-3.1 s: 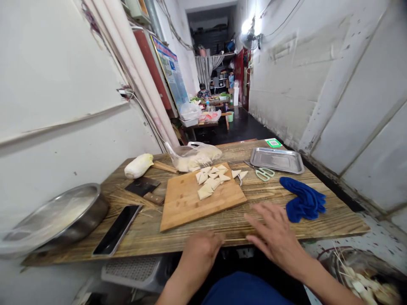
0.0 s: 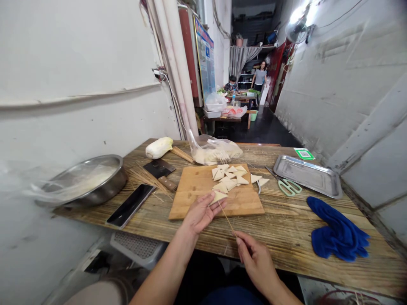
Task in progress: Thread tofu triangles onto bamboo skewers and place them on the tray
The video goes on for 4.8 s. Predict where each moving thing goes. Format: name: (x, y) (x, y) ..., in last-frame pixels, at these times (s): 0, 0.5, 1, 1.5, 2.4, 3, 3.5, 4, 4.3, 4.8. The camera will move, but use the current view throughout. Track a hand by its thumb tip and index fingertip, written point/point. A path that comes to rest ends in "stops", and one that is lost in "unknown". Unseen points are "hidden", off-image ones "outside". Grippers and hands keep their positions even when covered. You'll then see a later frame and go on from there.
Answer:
bamboo skewer: (231, 228) (233, 229) (233, 230) (234, 230) (236, 220) (247, 215) (241, 218) (232, 220) stops
tofu triangle: (218, 197) (221, 198) (226, 201) (229, 203) (242, 228) (249, 221) (244, 224) (237, 229) stops
left hand: (215, 194)/(219, 192) (219, 197)/(222, 195) (223, 200)/(225, 197) (226, 203)/(228, 201) (237, 219)/(241, 219) (222, 197)/(219, 186) (214, 189)/(214, 186) (214, 189)/(211, 185) stops
right hand: (238, 240)/(231, 233) (238, 241)/(231, 233) (238, 242)/(229, 231) (236, 239)/(229, 229) (241, 237)/(235, 242) (251, 231)/(245, 232) (246, 233)/(241, 241) (240, 238)/(235, 245) stops

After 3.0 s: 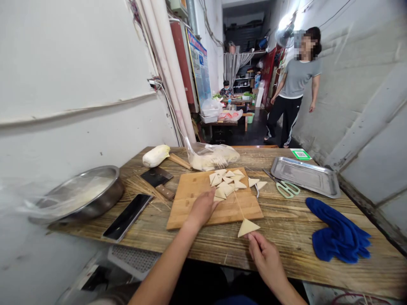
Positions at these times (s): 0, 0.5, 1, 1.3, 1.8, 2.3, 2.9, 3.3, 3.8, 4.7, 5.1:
bamboo skewer: (245, 221) (239, 224) (230, 227) (229, 229) (229, 228) (230, 230) (229, 231) stops
tofu triangle: (247, 227) (242, 231) (235, 236) (235, 238) (234, 237) (235, 237) (235, 240) (234, 240) stops
tofu triangle: (218, 198) (215, 195) (213, 194) (211, 195) (211, 194) (204, 195) (206, 201) (206, 194) (210, 196) stops
left hand: (219, 203)/(217, 192) (211, 196)/(211, 193) (211, 195)/(208, 191) (208, 194)/(207, 190) (209, 195)/(207, 191) (201, 191)/(205, 192) (209, 197)/(217, 192) (208, 195)/(209, 193) (208, 192)/(213, 190) stops
right hand: (249, 238)/(243, 239) (244, 240)/(240, 249) (239, 245)/(234, 253) (238, 247)/(233, 253) (238, 246)/(234, 254) (239, 247)/(233, 252) (239, 249)/(232, 254) (237, 250)/(232, 257) (236, 251)/(230, 257) (238, 252)/(235, 265) (238, 253)/(236, 266)

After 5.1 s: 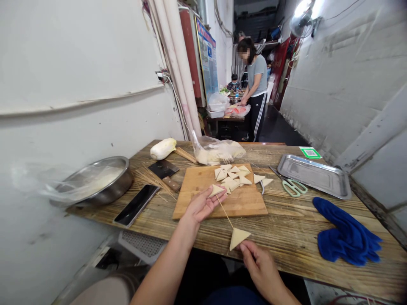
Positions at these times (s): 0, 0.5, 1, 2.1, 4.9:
tofu triangle: (216, 191) (218, 192) (220, 193) (224, 196) hidden
black smartphone: (137, 204) (137, 204) (137, 204) (137, 204) (266, 153)
left hand: (214, 186)/(220, 186) (216, 188)/(222, 187) (218, 191)/(223, 188) (222, 195)/(226, 192) (270, 153)/(265, 156)
right hand: (242, 246)/(239, 258) (242, 246)/(239, 258) (239, 249)/(234, 258) (239, 248)/(232, 252) unknown

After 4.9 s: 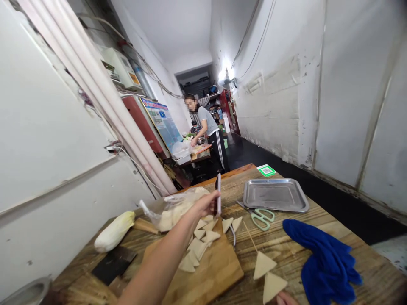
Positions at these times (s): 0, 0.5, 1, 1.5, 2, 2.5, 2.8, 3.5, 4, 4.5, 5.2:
bamboo skewer: hidden hidden hidden (260, 263) (227, 304) outside outside outside outside stops
tofu triangle: hidden hidden hidden (266, 282) outside outside outside outside outside stops
tofu triangle: hidden hidden hidden (258, 261) (222, 301) outside outside outside outside stops
tofu triangle: (187, 264) (187, 264) (187, 264) (186, 268) (181, 270) (177, 281) stops
black smartphone: (219, 195) (225, 192) (230, 191) (230, 191) (230, 191) (230, 191) (230, 191) (230, 191) hidden hidden hidden

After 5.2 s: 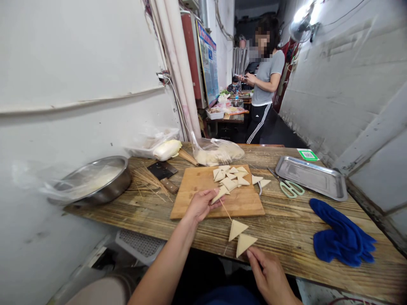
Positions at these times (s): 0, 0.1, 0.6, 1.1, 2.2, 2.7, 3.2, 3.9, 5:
bamboo skewer: (237, 229) (237, 229) (237, 229) (237, 229) (237, 227) (237, 227) (240, 228) (249, 215) (218, 204)
tofu triangle: (244, 243) (244, 243) (244, 243) (243, 244) (243, 241) (243, 241) (243, 239) (251, 223) (211, 197)
tofu triangle: (237, 229) (237, 229) (236, 229) (236, 228) (236, 226) (237, 226) (238, 225) (247, 210) (205, 191)
tofu triangle: (219, 195) (220, 195) (222, 196) (223, 198) (228, 198) (230, 200) (234, 205) (243, 198) (199, 184)
left hand: (218, 191)/(222, 190) (219, 191)/(222, 191) (221, 193)/(223, 192) (224, 195)/(225, 194) (226, 195)/(229, 193) (228, 197)/(231, 196) (232, 202)/(234, 200) (235, 204)/(237, 200) (200, 187)/(204, 183)
right hand: (249, 253)/(241, 255) (249, 254)/(241, 254) (249, 254)/(241, 254) (248, 253)/(239, 253) (246, 252)/(237, 248) (246, 253)/(238, 249) (247, 250)/(240, 249) (256, 234)/(249, 231) unknown

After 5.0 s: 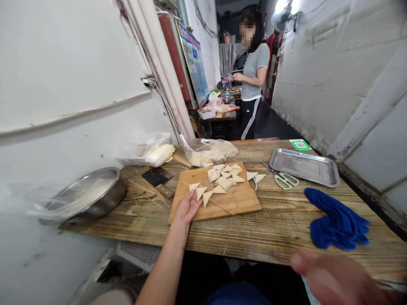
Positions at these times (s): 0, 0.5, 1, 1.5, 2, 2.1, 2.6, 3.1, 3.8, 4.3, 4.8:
bamboo skewer: (214, 203) (214, 202) (218, 208) (238, 194) (240, 193) (239, 194) (228, 205) (229, 203) (229, 203) stops
tofu triangle: (207, 197) (206, 195) (211, 200) (237, 190) (239, 191) (238, 193) (231, 209) (232, 208) stops
tofu triangle: (200, 192) (199, 191) (205, 193) (235, 181) (236, 181) (236, 183) (225, 200) (226, 199) (225, 199) (229, 197) (229, 198)
tofu triangle: (193, 186) (192, 186) (199, 185) hidden hidden hidden (218, 192) (219, 191) (219, 191) (224, 189) (223, 189)
tofu triangle: (219, 190) (219, 190) (219, 190) (219, 190) (219, 189) (220, 188) (205, 181) stops
left hand: (195, 189)/(198, 184) (182, 188)/(196, 184) (198, 190)/(202, 185) (214, 182)/(212, 176) (221, 192)/(217, 190) (221, 191)/(219, 188) (204, 180)/(205, 178) stops

